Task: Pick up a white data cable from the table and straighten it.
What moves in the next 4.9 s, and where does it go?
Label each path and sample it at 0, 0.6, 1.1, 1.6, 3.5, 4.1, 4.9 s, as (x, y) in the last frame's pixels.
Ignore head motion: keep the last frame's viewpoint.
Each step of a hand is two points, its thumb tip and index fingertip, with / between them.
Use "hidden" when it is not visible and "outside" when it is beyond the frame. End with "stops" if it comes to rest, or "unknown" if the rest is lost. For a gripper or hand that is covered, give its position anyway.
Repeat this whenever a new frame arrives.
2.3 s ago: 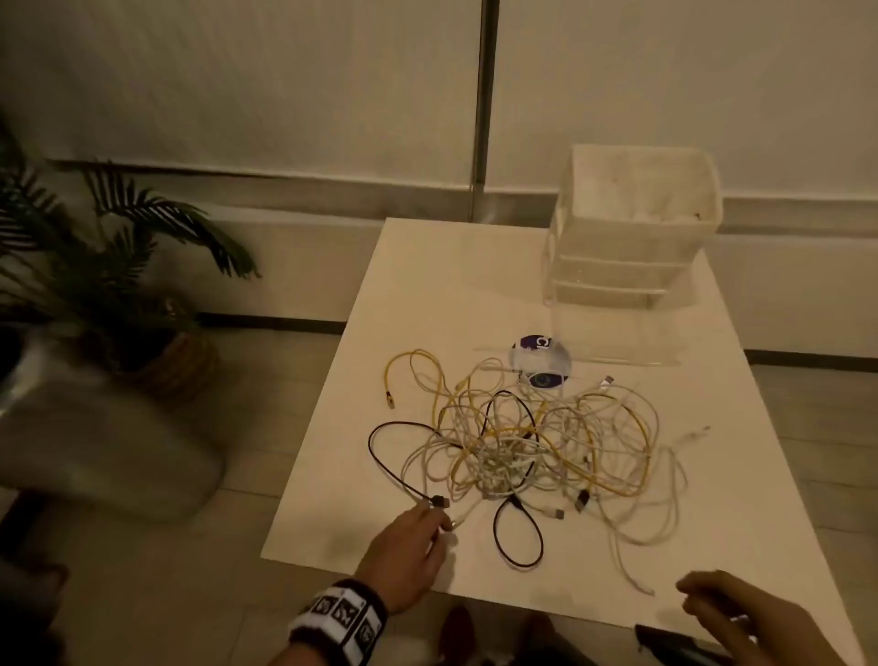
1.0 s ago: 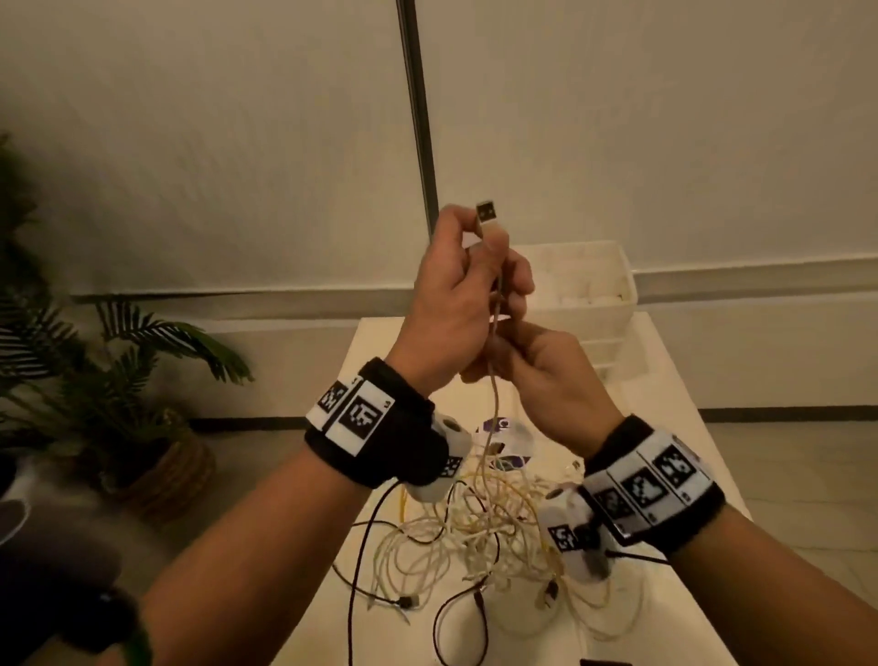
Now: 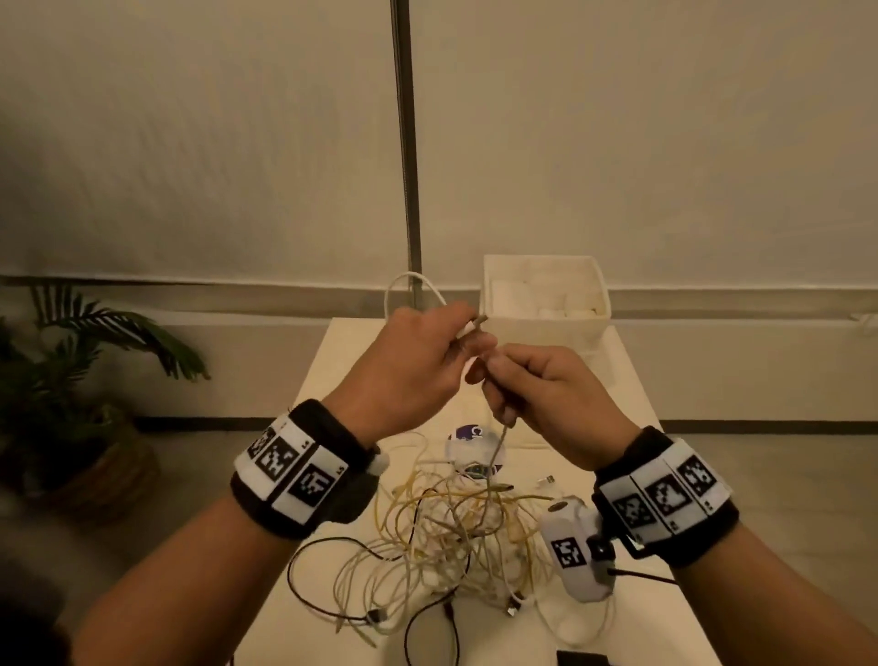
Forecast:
white USB cable: (499, 439) (594, 271) (528, 449) (497, 266) (266, 595) (268, 538) (470, 397)
cable with yellow USB plug: (463, 620) (463, 620) (463, 620) (463, 620) (463, 620) (383, 626) (493, 389)
left hand: (485, 335)/(477, 347) (490, 322)/(497, 221) (524, 369)/(519, 376) (429, 227)/(397, 159) (288, 416)/(262, 457) (279, 342)/(278, 419) (506, 258)/(521, 279)
right hand: (492, 352)/(471, 379) (488, 348)/(476, 371) (509, 374)/(490, 392) (514, 377)/(501, 404) outside (405, 627)/(406, 640) (497, 281)/(468, 308)

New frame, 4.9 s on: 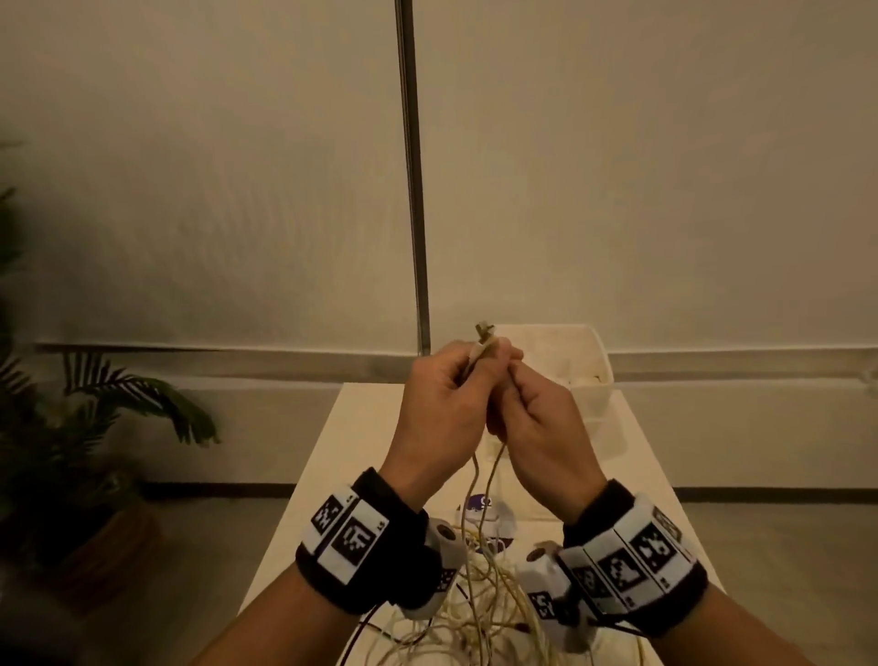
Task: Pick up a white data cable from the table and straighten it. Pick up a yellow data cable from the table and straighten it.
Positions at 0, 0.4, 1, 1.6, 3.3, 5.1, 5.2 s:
white USB cable: (473, 474) (439, 470) (407, 476) (423, 522) (429, 499) hidden outside
cable with yellow USB plug: (495, 464) (479, 439) (451, 415) (507, 528) (473, 426) hidden outside
left hand: (503, 346)/(517, 363) (451, 310)/(454, 351) (412, 313)/(413, 335) (477, 389)/(469, 413) (438, 331)/(433, 345) unknown
right hand: (495, 365)/(470, 389) (509, 467)/(520, 508) (494, 483)/(485, 517) (510, 429)/(492, 449) (507, 495)/(495, 517) unknown

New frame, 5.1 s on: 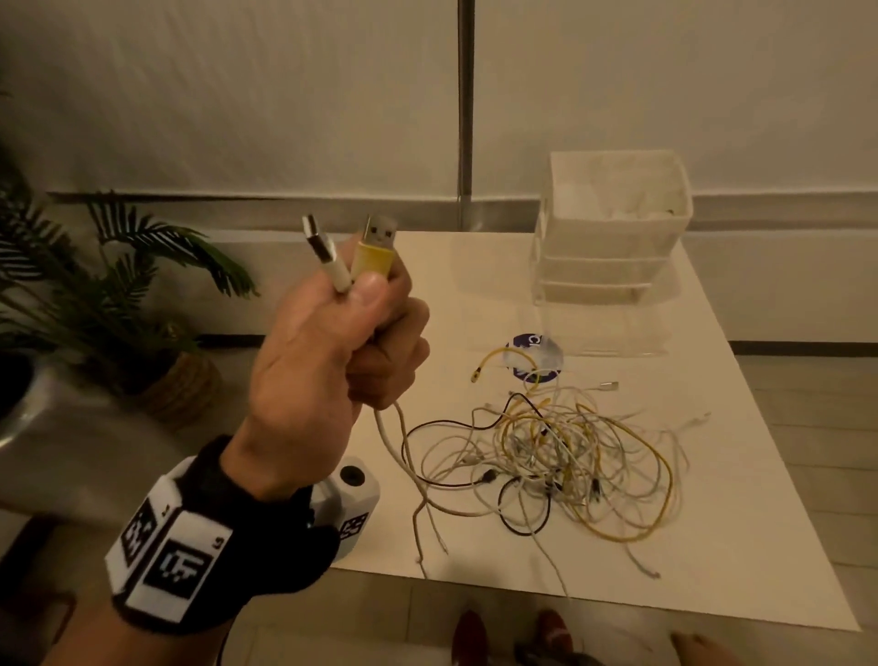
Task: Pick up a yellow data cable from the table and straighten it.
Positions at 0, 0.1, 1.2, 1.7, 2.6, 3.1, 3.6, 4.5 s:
white USB cable: hidden (385, 457) (529, 421) (570, 350) (615, 310) (556, 247) (532, 353) (564, 325)
cable with yellow USB plug: hidden (401, 457) (530, 449) (580, 372) (622, 323) (587, 262) (537, 369) (570, 344)
white cable with small plug: (628, 549) (628, 549) (637, 536) (712, 328) (654, 315) (597, 220) (689, 315) (706, 298)

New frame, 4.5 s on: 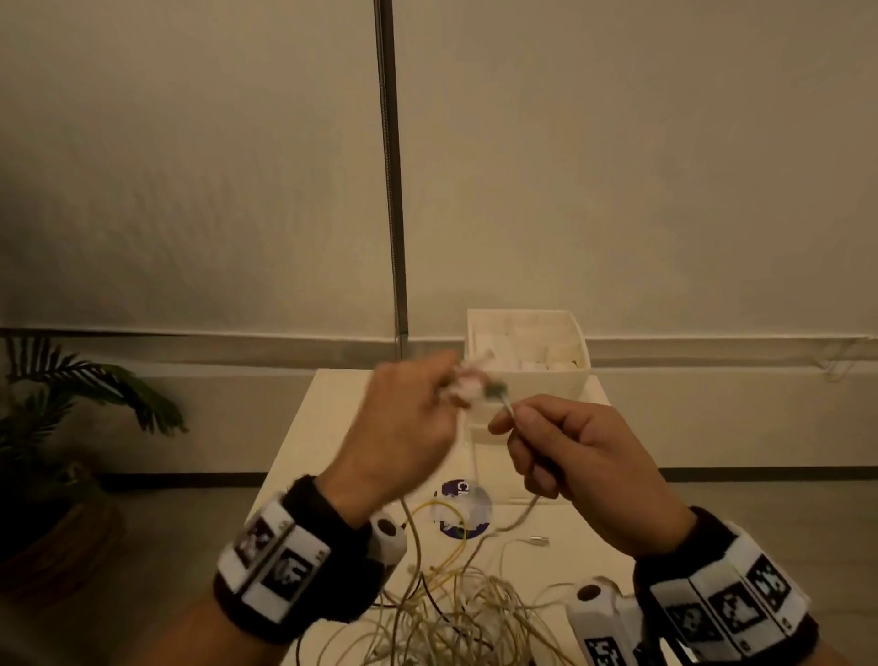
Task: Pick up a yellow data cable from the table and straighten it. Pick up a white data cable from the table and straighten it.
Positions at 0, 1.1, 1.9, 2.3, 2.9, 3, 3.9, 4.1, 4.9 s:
white USB cable: (413, 529) (335, 494) (366, 582) (389, 648) (443, 552) (439, 535) (376, 508) (366, 494) (405, 530)
cable with yellow USB plug: (417, 552) (302, 465) (363, 570) (409, 649) (450, 559) (448, 548) (393, 525) (386, 512) (422, 530)
white cable with small plug: (525, 511) (428, 440) (424, 564) (421, 660) (455, 568) (456, 558) (380, 531) (370, 522) (413, 546)
white cable with blue-tongued USB plug: (622, 607) (622, 607) (622, 607) (622, 607) (622, 607) (670, 561) (581, 350) (558, 359) (420, 505)
left hand: (449, 379)/(475, 400) (311, 300)/(326, 324) unknown
right hand: (526, 411)/(497, 435) (530, 589)/(520, 614) unknown

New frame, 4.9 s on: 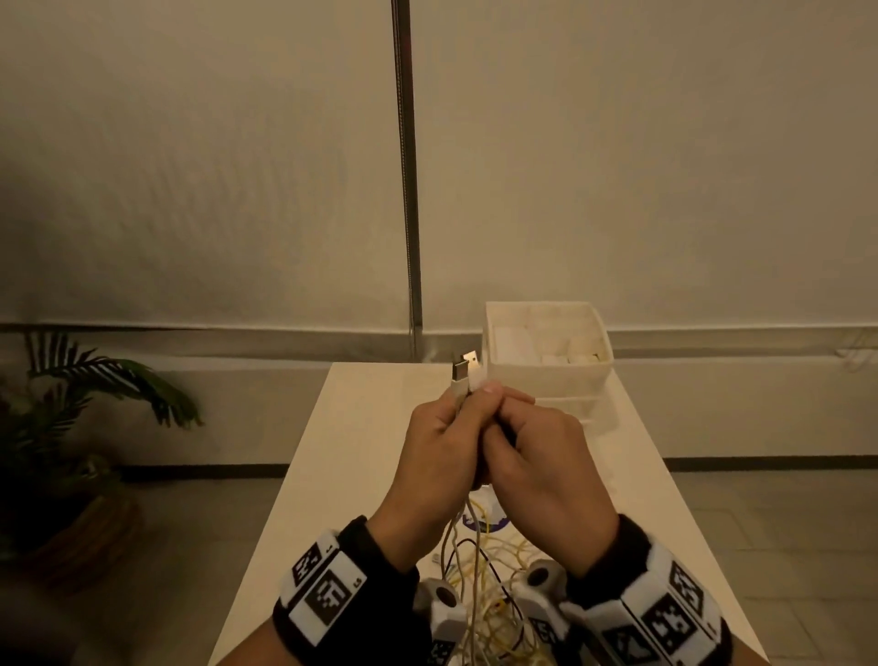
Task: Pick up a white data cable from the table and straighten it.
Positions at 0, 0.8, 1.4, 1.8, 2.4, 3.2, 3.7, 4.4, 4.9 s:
white USB cable: (457, 536) (459, 573) (419, 480) (534, 572) (442, 506) (461, 553) hidden hidden outside
cable with yellow USB plug: (475, 536) (501, 539) (379, 493) (539, 592) (469, 510) (450, 565) hidden hidden outside
white cable with small plug: (466, 552) (459, 594) (430, 519) (534, 601) (446, 556) (461, 599) hidden hidden outside
white cable with blue-tongued USB plug: (483, 515) (639, 529) (539, 404) (668, 543) (595, 369) (415, 492) hidden hidden outside
left hand: (493, 382)/(533, 402) (579, 459)/(563, 453) (419, 325)/(428, 339) (586, 445)/(574, 477) (473, 326)/(472, 314) (524, 415)/(511, 411) unknown
right hand: (479, 410)/(457, 434) (542, 458)/(562, 492) (573, 483)/(584, 521) (578, 449)/(581, 486) (593, 459)/(595, 497) (569, 532)/(542, 537) unknown

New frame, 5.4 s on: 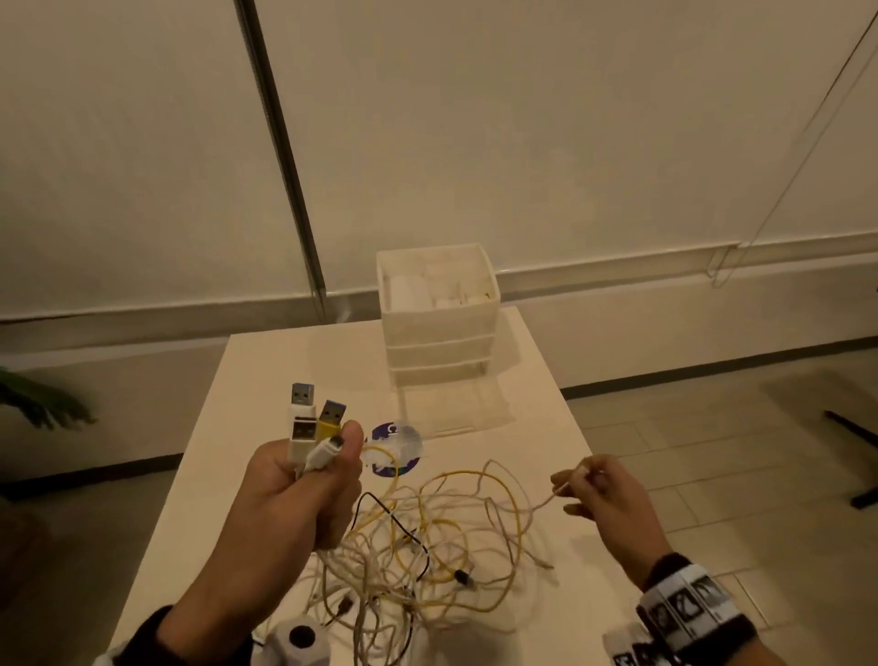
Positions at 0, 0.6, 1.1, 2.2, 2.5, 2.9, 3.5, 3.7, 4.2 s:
white USB cable: (336, 563) (315, 480) (303, 484) (265, 435) (273, 475) (276, 439) (309, 520) (271, 451) (292, 508)
cable with yellow USB plug: (332, 577) (327, 493) (315, 498) (257, 429) (271, 492) (264, 440) (305, 538) (264, 466) (286, 528)
white cable with small plug: (359, 570) (342, 494) (328, 498) (274, 448) (276, 488) (286, 455) (309, 546) (279, 471) (292, 533)
white cable with blue-tongued USB plug: (368, 590) (336, 515) (320, 519) (279, 480) (266, 514) (286, 483) (299, 565) (275, 504) (282, 551)
white cable with slim plug: (542, 504) (380, 437) (362, 443) (349, 342) (387, 350) (362, 341) (432, 459) (362, 358) (426, 454)
left hand: (362, 447)/(307, 502) (305, 318)/(355, 338) (315, 334)/(371, 333) (241, 285)/(269, 293) (304, 318)/(330, 275) (248, 304)/(283, 286) (345, 372)/(371, 374) (246, 314)/(282, 315) (341, 360)/(382, 346)
right hand: (574, 476)/(574, 479) (362, 355)/(342, 329) (316, 359)/(364, 363) (401, 393)/(394, 425) (415, 383)/(408, 414) (402, 376)/(391, 407) (390, 368)/(378, 401) (390, 385)/(375, 413) (386, 379)/(373, 409)

